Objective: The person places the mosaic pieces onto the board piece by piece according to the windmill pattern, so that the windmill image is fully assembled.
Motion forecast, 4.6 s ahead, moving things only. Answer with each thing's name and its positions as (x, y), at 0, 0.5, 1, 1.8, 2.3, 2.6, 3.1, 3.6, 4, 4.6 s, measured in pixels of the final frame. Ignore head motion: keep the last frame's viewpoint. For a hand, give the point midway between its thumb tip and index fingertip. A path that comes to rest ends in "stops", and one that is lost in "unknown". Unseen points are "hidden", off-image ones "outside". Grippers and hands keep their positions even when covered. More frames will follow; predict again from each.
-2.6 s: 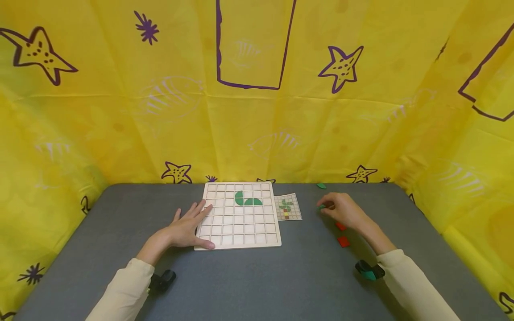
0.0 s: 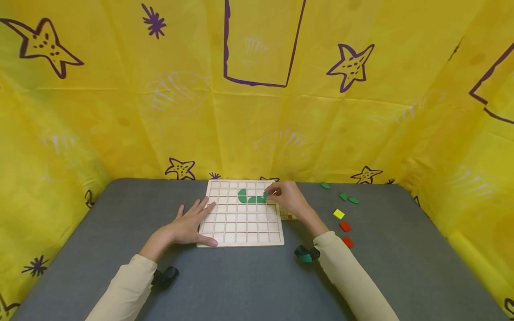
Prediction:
green quarter-circle tile: (266, 195) (254, 204) (249, 208) stops
right hand: (263, 197) (251, 204) (247, 210) (243, 209) (244, 211) (245, 210) (247, 207) (271, 200) (295, 197) (324, 197)

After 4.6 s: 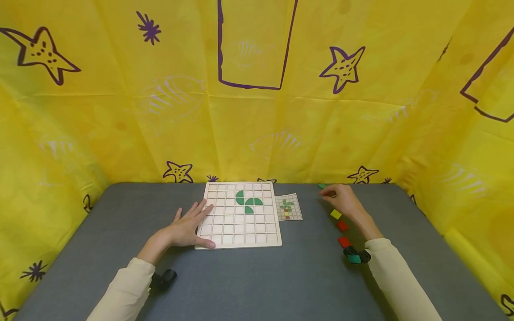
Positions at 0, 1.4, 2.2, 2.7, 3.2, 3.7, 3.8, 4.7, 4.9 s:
green quarter-circle tile: hidden (351, 199) (338, 192) (319, 195) (294, 200) (276, 205) (272, 206) (249, 216) (248, 217)
right hand: (321, 197) (350, 201) (336, 193) (319, 196) (294, 201) (275, 205) (271, 205) (248, 214) (247, 215)

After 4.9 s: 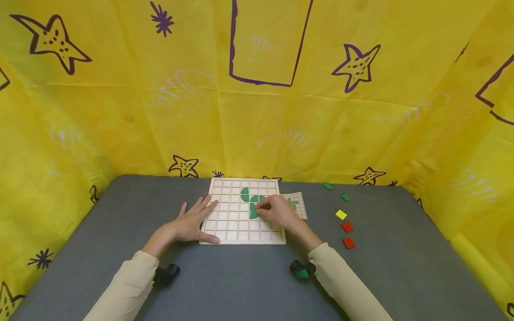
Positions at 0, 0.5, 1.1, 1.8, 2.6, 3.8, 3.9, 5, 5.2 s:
green quarter-circle tile: (345, 197) (345, 197) (345, 197) (345, 197) hidden (348, 200) (347, 199) (312, 196) (300, 198)
right hand: (252, 213) (250, 213) (256, 206) (302, 195) (338, 195) (344, 199) (344, 200) (308, 197) (298, 197)

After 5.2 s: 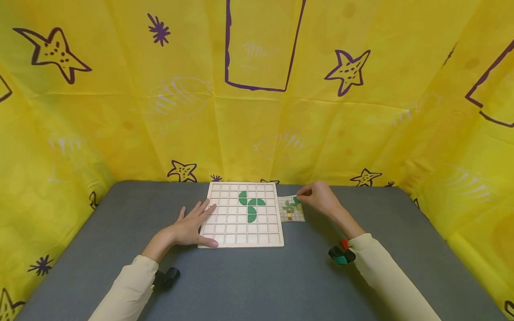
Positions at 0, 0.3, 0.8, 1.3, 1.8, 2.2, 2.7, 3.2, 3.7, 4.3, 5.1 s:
green quarter-circle tile: (296, 200) (286, 201) (271, 201) (253, 204) (244, 208) stops
right hand: (295, 199) (285, 200) (270, 200) (252, 203) (244, 208) (241, 208) (245, 202) (273, 188) (311, 184) (324, 190) (324, 194)

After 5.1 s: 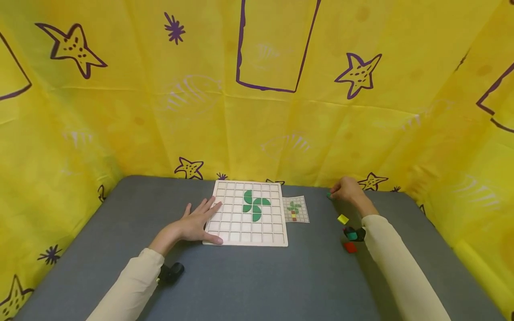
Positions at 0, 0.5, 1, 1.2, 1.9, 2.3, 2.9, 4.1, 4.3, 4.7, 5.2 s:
green quarter-circle tile: (330, 195) (324, 188) (304, 190) (295, 191) (255, 200) (243, 202) (238, 207) stops
right hand: (330, 197) (322, 189) (301, 190) (293, 191) (254, 201) (239, 203) (233, 206) (260, 198) (273, 197) (298, 203) (327, 213)

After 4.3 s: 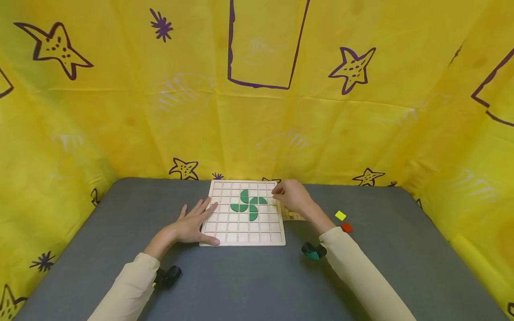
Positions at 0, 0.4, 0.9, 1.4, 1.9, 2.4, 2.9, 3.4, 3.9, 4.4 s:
red square tile: (347, 227) (347, 227) (347, 227) (347, 227) (347, 227) (349, 232) (341, 225) (318, 218) (294, 214) (266, 214)
right hand: (269, 197) (295, 202) (323, 211) (344, 224) (344, 233) (346, 232) (339, 225) (318, 217) (294, 214) (265, 214)

